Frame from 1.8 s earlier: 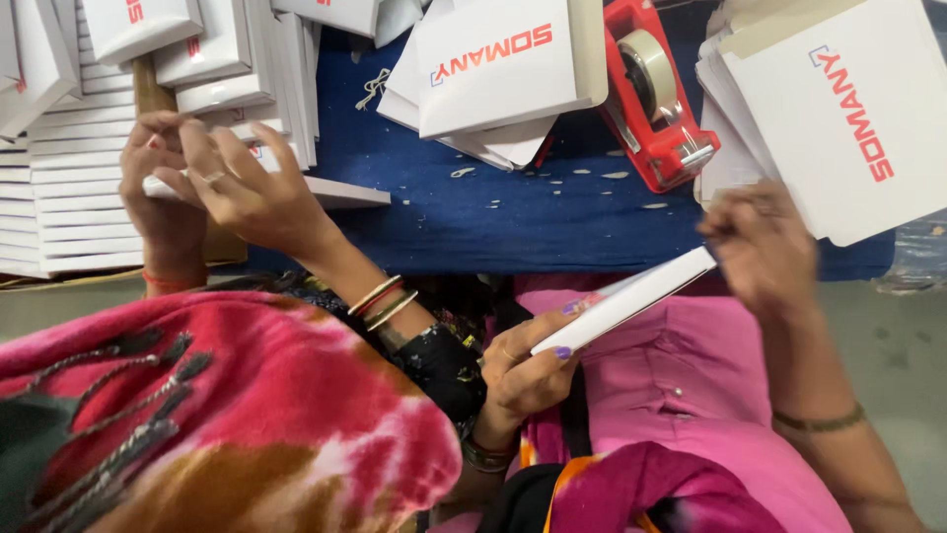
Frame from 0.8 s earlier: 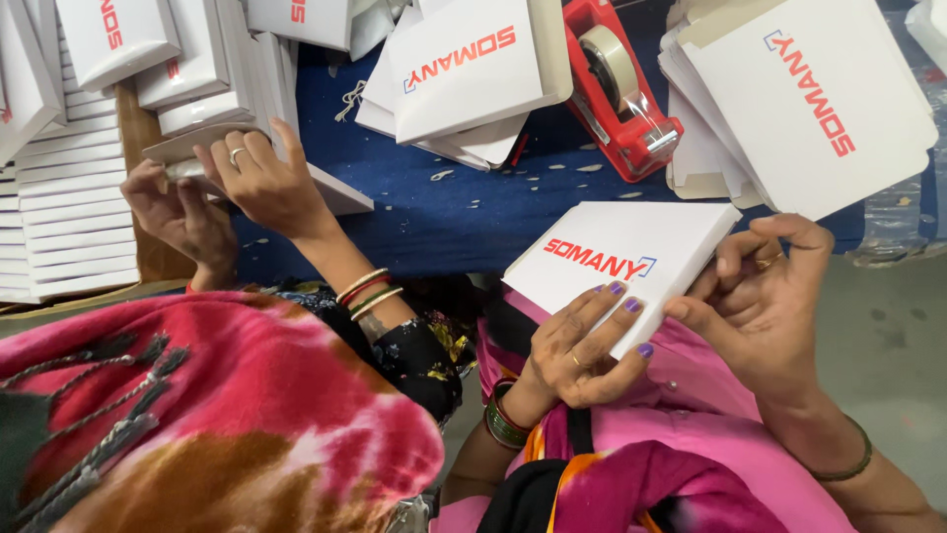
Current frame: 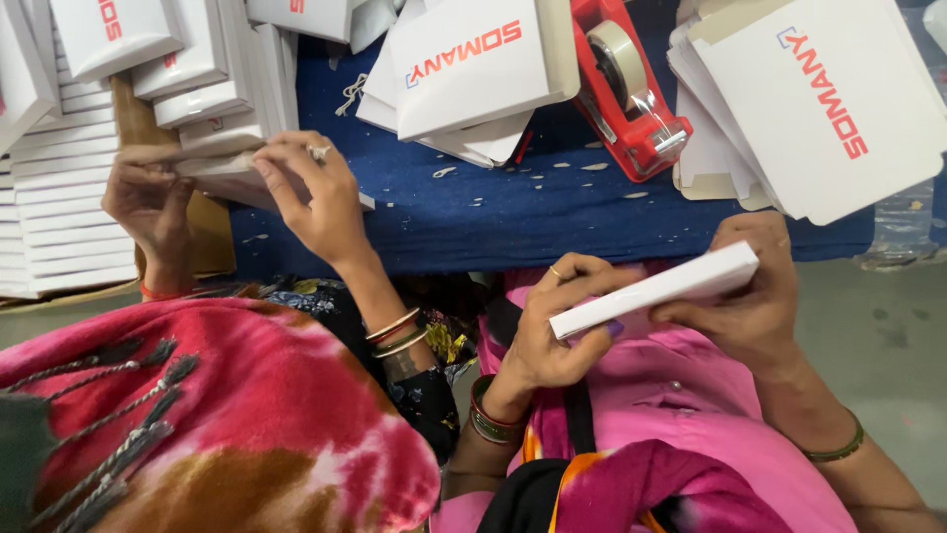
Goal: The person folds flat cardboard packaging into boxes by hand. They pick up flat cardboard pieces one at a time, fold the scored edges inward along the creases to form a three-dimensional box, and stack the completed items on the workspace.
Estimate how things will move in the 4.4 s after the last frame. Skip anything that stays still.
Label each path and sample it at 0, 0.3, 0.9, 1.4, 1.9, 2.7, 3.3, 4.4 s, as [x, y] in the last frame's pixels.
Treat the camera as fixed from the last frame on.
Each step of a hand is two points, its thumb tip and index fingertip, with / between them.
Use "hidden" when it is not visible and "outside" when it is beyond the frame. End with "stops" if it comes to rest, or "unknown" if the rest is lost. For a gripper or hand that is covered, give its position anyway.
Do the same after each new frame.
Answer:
white SOMANY cardboard box: [654, 293] [712, 286] outside stops
white SOMANY cardboard box: [823, 101] [823, 101] [823, 101] [853, 119] [709, 206] [755, 303] [760, 229] [719, 228]
left hand: [606, 331]/[630, 280] [612, 343]/[630, 299] [567, 297]/[539, 251] [183, 222]/[194, 208] [417, 174]/[437, 175] [661, 324]/[711, 258] [669, 245]/[665, 180] [667, 280]/[665, 242]
right hand: [640, 303]/[694, 249] [277, 181]/[259, 156] [270, 181]/[272, 161] [792, 195]/[809, 145] [760, 245]/[781, 200] [831, 358]/[796, 325] [847, 264]/[766, 192] [684, 285]/[695, 240]

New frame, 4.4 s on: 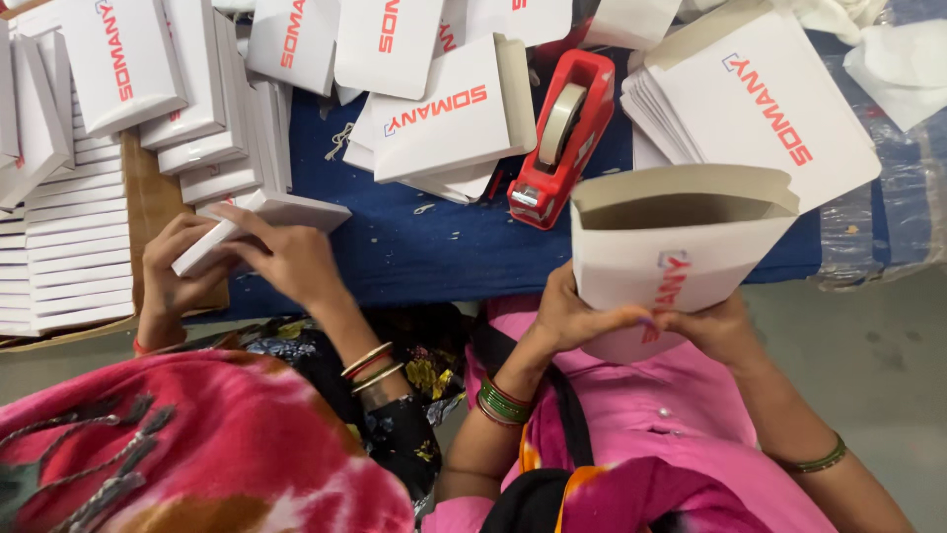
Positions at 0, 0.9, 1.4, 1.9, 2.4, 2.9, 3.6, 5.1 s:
white SOMANY cardboard box: [673, 266] [678, 291] [666, 254] [629, 292] [640, 303] [634, 316] [644, 324] [604, 354]
left hand: [631, 316]/[628, 280] [604, 345]/[613, 294] [596, 334]/[589, 278] [584, 304]/[558, 246] [589, 308]/[555, 257] [588, 309]/[584, 300] [606, 311]/[598, 288] [571, 386]/[561, 383]
right hand: [654, 319]/[663, 276] [676, 284]/[701, 242] [667, 315]/[677, 284] [653, 314]/[670, 267] [696, 294]/[752, 267] [704, 297]/[706, 290] [714, 305]/[721, 293] [712, 269]/[700, 246]

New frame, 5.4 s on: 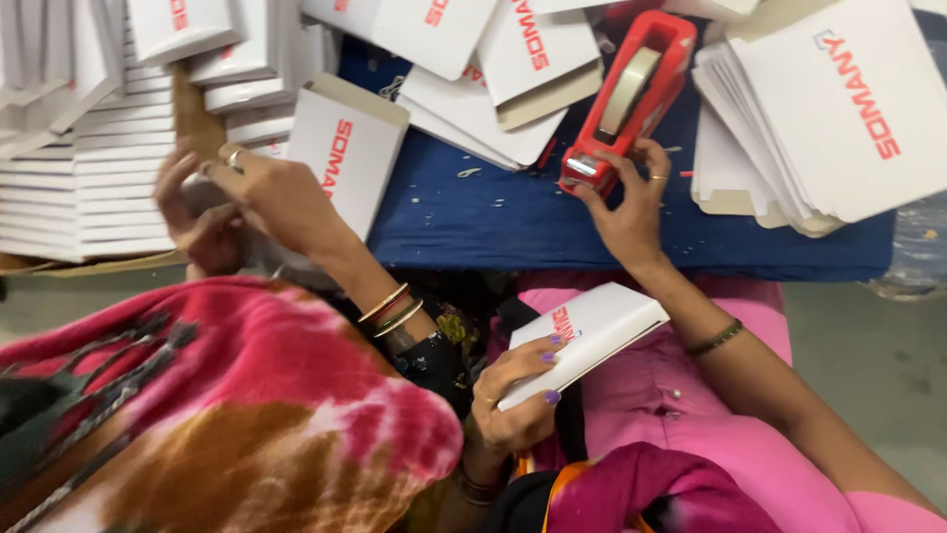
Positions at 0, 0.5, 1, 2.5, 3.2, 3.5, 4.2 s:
white SOMANY cardboard box: [583, 341] [595, 326] [606, 325] [627, 270] [620, 276] [621, 277] [592, 94]
left hand: [554, 392]/[545, 396] [572, 355]/[556, 361] [260, 176]/[253, 158] [632, 324]/[626, 332] [627, 313]/[577, 334] [614, 307]/[600, 276] [605, 314]/[591, 266]
right hand: [573, 199]/[596, 163] [703, 132]/[680, 130] [700, 171]/[711, 180] [665, 325]/[667, 306] [657, 317]/[732, 200] [639, 298]/[727, 194] [677, 68]/[695, 19]

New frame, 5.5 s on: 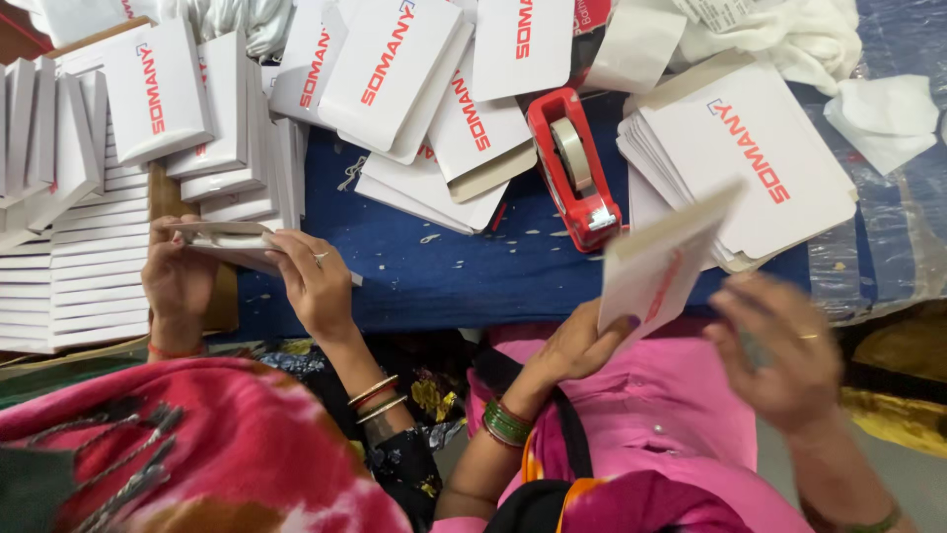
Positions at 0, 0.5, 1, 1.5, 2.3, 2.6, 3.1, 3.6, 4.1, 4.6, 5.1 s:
white SOMANY cardboard box: [663, 269] [721, 356] [690, 366] [622, 302] [666, 293] [678, 282] [682, 282] [689, 281] [669, 270] [687, 285] [690, 272]
left hand: [629, 323]/[638, 307] [636, 392]/[674, 322] [593, 437]/[695, 344] [597, 363]/[641, 296] [655, 361]/[615, 260] [661, 365]/[613, 255] [639, 332]/[613, 277] [639, 315]/[640, 294] [620, 304]/[620, 294] [601, 312]/[600, 286] [612, 341]/[612, 294]
right hand: [699, 321]/[708, 293] [706, 380]/[685, 342] [749, 404]/[714, 381] [803, 278]/[778, 195] [704, 314]/[677, 241] [707, 325]/[682, 251] [677, 325]/[692, 262] [677, 331]/[690, 269] [653, 331]/[655, 303] [682, 310]/[693, 276] [690, 329]/[707, 288]

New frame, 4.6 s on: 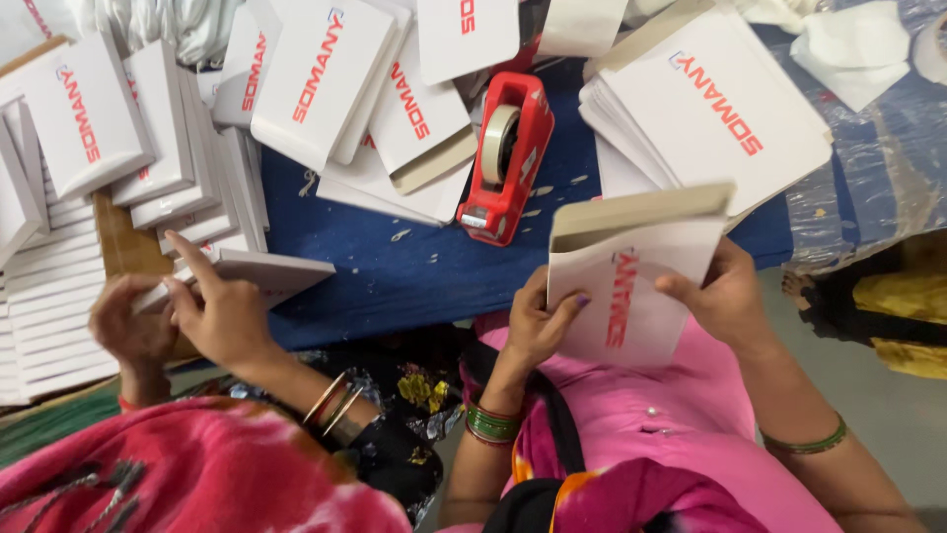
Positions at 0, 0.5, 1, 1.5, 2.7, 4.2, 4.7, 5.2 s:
white SOMANY cardboard box: [633, 275] [656, 257] [638, 295] [649, 316] [684, 330] [437, 359] [467, 329] [484, 328]
red tape dispenser: [505, 157] [505, 157] [505, 157] [505, 157] [505, 157] [518, 146] [537, 139] [548, 137]
left hand: [581, 292]/[576, 265] [594, 321]/[589, 272] [582, 316]/[545, 252] [590, 306]/[584, 291] [625, 315]/[642, 299] [456, 395]/[426, 403] [444, 383]/[413, 389] [466, 377]/[436, 379]
right hand: [661, 280]/[670, 241] [671, 299]/[685, 252] [679, 290]/[733, 234] [720, 285]/[728, 279] [757, 307]/[746, 294] [548, 220]/[544, 187] [577, 156]/[576, 162] [628, 193]/[630, 208]

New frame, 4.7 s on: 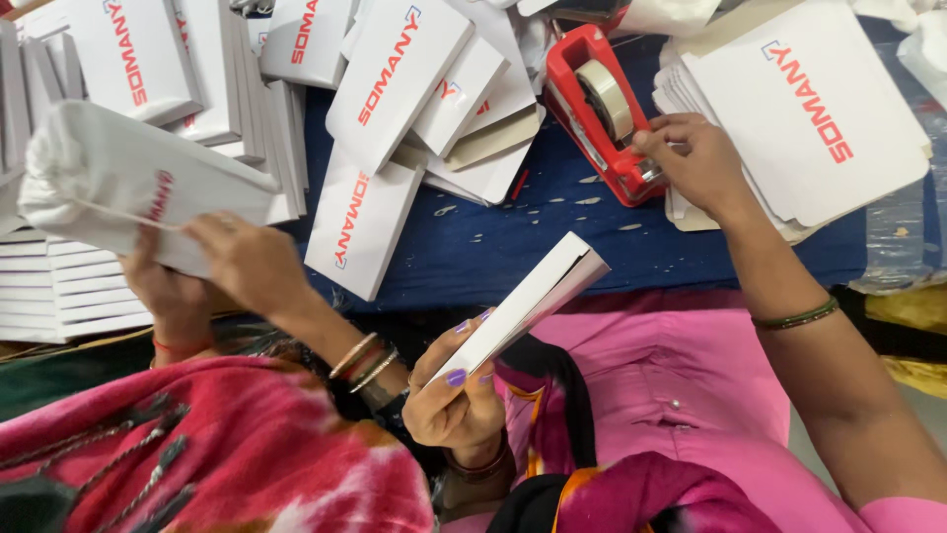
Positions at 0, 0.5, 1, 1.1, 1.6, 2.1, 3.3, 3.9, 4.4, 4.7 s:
white SOMANY cardboard box: [518, 311] [536, 312] [591, 299] [609, 297] [621, 299] [625, 308] [396, 47] stops
white SOMANY cardboard box: [806, 104] [806, 104] [806, 104] [806, 104] [806, 104] [806, 104] [806, 104] [806, 104] [733, 240] [742, 288]
left hand: [486, 362]/[454, 365] [509, 359]/[478, 357] [570, 345]/[555, 350] [608, 354]/[602, 357] [640, 367]/[629, 376] [607, 337]/[577, 311] [298, 204]/[295, 182] [472, 266]/[473, 265] [647, 329]/[670, 293] [646, 357]/[695, 304]
right hand: [640, 137]/[637, 143] [688, 183]/[687, 199] [728, 405]/[728, 386] [669, 387]/[669, 366] [663, 342]/[678, 297] [637, 324]/[770, 187] [699, 100]/[730, 49] [911, 227]/[920, 181] [723, 336]/[739, 290] [787, 300]/[819, 236]

